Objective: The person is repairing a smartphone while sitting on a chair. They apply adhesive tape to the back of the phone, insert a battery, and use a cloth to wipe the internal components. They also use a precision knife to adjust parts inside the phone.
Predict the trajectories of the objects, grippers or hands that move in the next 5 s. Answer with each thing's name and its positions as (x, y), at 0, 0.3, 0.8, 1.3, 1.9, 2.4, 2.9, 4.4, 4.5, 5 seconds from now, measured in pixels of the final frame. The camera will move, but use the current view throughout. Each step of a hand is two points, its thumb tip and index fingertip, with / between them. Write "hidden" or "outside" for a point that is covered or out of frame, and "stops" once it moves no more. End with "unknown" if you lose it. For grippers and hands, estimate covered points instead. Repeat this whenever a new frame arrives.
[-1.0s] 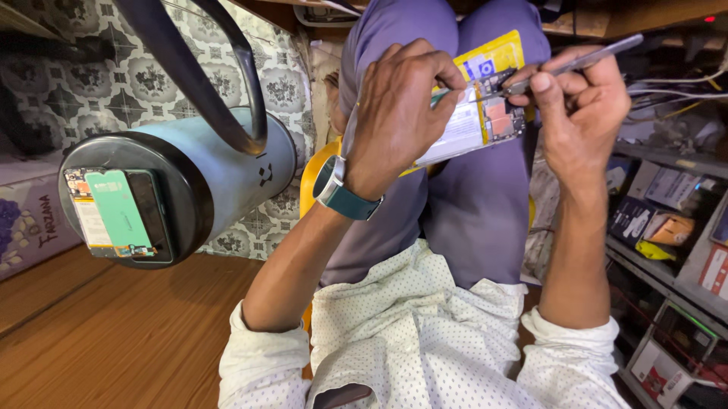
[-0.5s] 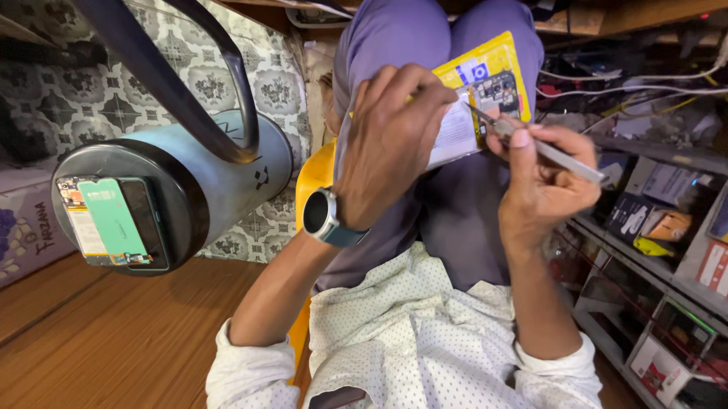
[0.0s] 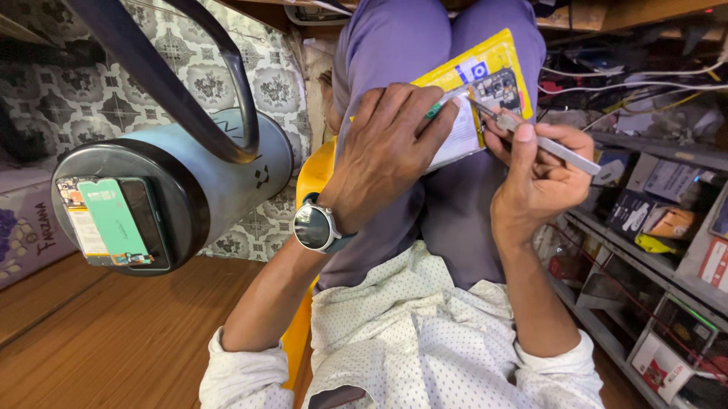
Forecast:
left hand: (430, 135)/(450, 100) (428, 135)/(449, 100) (430, 134)/(451, 95) (442, 124)/(456, 94) (431, 125)/(440, 107) (418, 141)/(441, 107) (431, 135)/(442, 103) stops

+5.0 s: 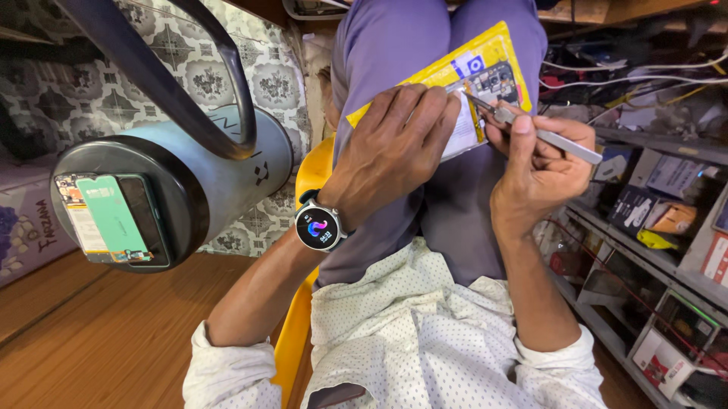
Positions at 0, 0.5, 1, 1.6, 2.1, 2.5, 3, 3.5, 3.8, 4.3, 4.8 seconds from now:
metal precision knife: (533, 131) (530, 134) (529, 133) (528, 132) (532, 130) (538, 130) (534, 129) (572, 145) (553, 158) (550, 159) (547, 161)
small strip of clear plastic film: (457, 92) (456, 92) (451, 95) (449, 96) hidden hidden hidden (288, 59) hidden hidden hidden
left hand: (435, 128)/(448, 94) (433, 128)/(450, 90) (428, 135)/(443, 96) (426, 133)/(439, 99) (429, 126)/(445, 94) (453, 106)/(450, 100) (257, 200)/(268, 164) (371, 184)/(377, 149) (442, 174)/(457, 138) (446, 176)/(463, 144) (449, 178)/(460, 150)
right hand: (527, 116)/(547, 117) (520, 114)/(542, 118) (520, 113)/(545, 119) (520, 114)/(542, 117) (524, 113)/(544, 114) (524, 114)/(544, 115) (525, 114)/(544, 115) (569, 136)/(577, 126) (545, 146)/(560, 143) (542, 145)/(556, 144) (538, 151)/(550, 151)

